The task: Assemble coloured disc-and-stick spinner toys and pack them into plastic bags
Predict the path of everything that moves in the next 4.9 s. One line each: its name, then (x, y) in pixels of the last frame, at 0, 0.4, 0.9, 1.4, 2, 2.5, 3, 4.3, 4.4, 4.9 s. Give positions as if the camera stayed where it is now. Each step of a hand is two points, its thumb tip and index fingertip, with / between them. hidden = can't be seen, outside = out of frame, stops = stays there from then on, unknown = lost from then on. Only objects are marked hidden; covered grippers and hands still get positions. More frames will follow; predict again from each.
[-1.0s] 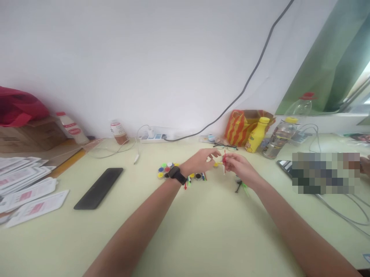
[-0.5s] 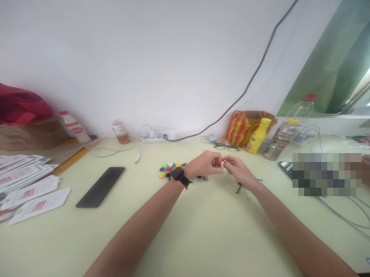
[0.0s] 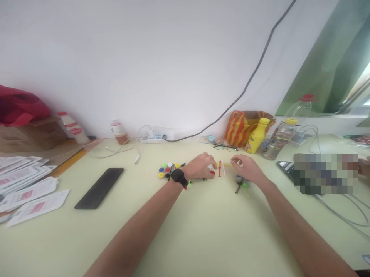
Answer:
green disc: (245, 185) (245, 185) (245, 185) (245, 185) (245, 185) (245, 185) (245, 185) (245, 185) (245, 185) (232, 171)
green stick: (246, 188) (246, 188) (246, 188) (246, 188) (246, 188) (246, 188) (246, 188) (246, 188) (246, 188) (233, 172)
black disc: (239, 182) (239, 182) (239, 182) (239, 182) (239, 181) (237, 180) (230, 160) (221, 173) (219, 172) (218, 171)
black stick: (239, 187) (239, 187) (239, 187) (239, 187) (241, 186) (235, 183) (232, 161) (233, 170) stops
left hand: (215, 177)/(216, 172) (217, 173)/(219, 172) (214, 173)/(219, 168) (215, 171)/(218, 165) (221, 169)/(223, 163) (220, 166)/(221, 162) (226, 163)/(227, 158) (220, 175)/(222, 177) (219, 173)/(221, 174) (216, 162)/(216, 158)
right hand: (232, 163)/(231, 162) (220, 171)/(220, 167) (227, 168)/(220, 165) (230, 166)/(227, 163) (236, 181)/(234, 175) (234, 177)/(235, 178) (231, 157)/(228, 160) (230, 163)/(230, 160) (229, 165)/(232, 166) (230, 173)/(229, 173)

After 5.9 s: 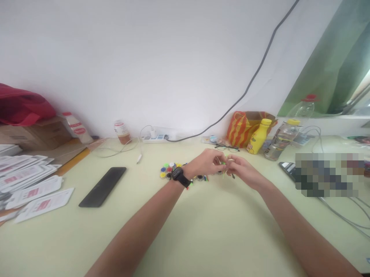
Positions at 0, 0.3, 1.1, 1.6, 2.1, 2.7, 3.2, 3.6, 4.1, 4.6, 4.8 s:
blue disc: (250, 180) (250, 180) (250, 180) (250, 180) (248, 172) (226, 163) (220, 178) (218, 177) stops
blue stick: (253, 183) (253, 183) (253, 183) (253, 183) (248, 172) (228, 163) (227, 170) (226, 170) (222, 177) (220, 177) hidden
green disc: (224, 162) (221, 170) (216, 184) (213, 180) (211, 177) stops
green stick: (227, 160) (228, 161) (229, 162) (235, 167) (225, 170) (225, 173) (226, 174) (226, 176) hidden hidden hidden
left hand: (227, 168)/(226, 167) (225, 173)/(225, 172) (215, 190)/(216, 186) (214, 181)/(218, 175) (220, 167)/(219, 164) (226, 171)/(226, 170) (223, 183)/(226, 177) (222, 178)/(223, 175) (209, 159)/(210, 156) (179, 155)/(182, 149) (165, 165)/(168, 157)
right hand: (226, 167)/(224, 164) (227, 171)/(225, 170) (226, 165)/(227, 160) (233, 160)/(238, 164) (245, 173)/(247, 174) (230, 164)/(225, 163) (228, 164)/(229, 161) (225, 169)/(225, 169) (221, 172)/(218, 172) (219, 168)/(214, 166) (216, 170)/(211, 166)

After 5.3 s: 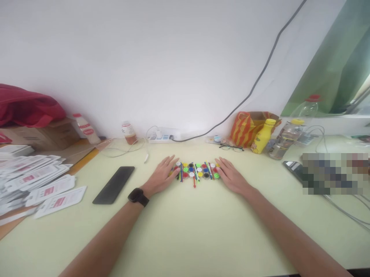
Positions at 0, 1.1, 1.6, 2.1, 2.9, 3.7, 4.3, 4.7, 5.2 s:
left hand: (179, 171)/(180, 159) (189, 180)/(192, 167) (190, 187)/(191, 164) (196, 186)/(193, 165) (163, 160)/(164, 159) (178, 170)/(181, 163) (176, 166)/(178, 162) stops
right hand: (218, 170)/(215, 161) (227, 170)/(223, 169) (231, 171)/(227, 169) (229, 170)/(224, 170) (232, 164)/(229, 162) (226, 167)/(223, 162) stops

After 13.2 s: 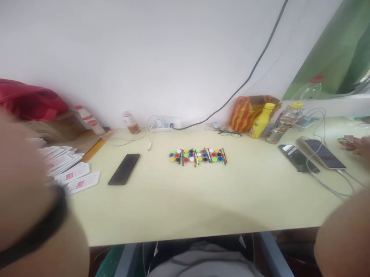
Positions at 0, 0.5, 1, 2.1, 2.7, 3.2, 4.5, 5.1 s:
blue disc: (220, 158) (219, 161) (217, 163) (204, 179) (201, 178) (198, 173) (198, 175) (200, 172)
blue stick: (224, 156) (224, 156) (224, 156) (224, 156) (225, 155) (222, 151) (202, 175) (202, 173)

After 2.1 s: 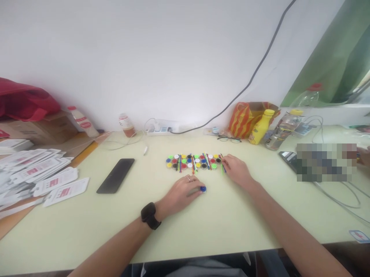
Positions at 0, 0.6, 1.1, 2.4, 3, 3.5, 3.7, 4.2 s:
blue disc: (203, 189) (200, 187) (197, 182) (197, 184) (199, 180) stops
blue stick: (223, 165) (226, 162) (222, 158) (201, 184) (201, 182) stops
left hand: (203, 192)/(207, 189) (200, 192)/(201, 188) (203, 188)/(200, 184) (201, 189)/(199, 187) (201, 185)/(199, 181) (199, 183)/(197, 178) stops
right hand: (226, 163)/(224, 166) (229, 160)/(228, 163) (222, 159)/(224, 162) (205, 179)/(205, 180) (208, 173)/(206, 170) (212, 172)/(213, 190) (210, 173)/(216, 187) (202, 183)/(203, 178)

